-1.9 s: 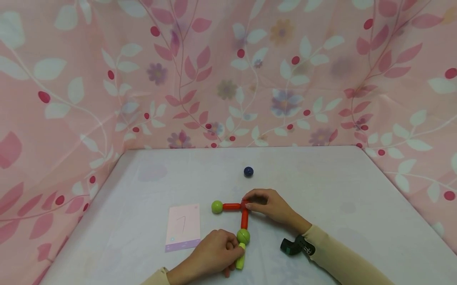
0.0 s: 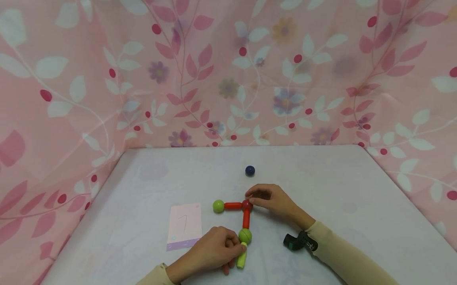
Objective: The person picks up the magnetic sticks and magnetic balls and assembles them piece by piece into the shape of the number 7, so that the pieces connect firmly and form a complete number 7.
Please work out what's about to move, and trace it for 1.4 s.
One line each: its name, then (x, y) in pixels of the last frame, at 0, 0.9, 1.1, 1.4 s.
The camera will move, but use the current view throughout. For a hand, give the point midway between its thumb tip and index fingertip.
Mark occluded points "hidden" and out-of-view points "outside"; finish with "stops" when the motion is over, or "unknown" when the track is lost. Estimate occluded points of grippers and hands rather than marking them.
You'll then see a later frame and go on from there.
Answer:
left hand: (242, 254) (240, 174) (240, 168) (244, 168)

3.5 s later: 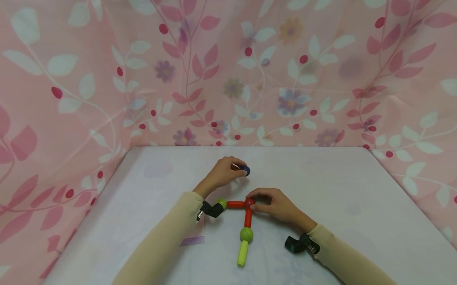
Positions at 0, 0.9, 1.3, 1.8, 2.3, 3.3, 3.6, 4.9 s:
dark blue magnetic ball: (246, 170) (240, 187) (234, 203) (231, 220) (231, 247) (237, 272) (238, 273) (241, 272)
left hand: (246, 171) (239, 187) (235, 204) (232, 222) (230, 248) (236, 274) (237, 274) (237, 259)

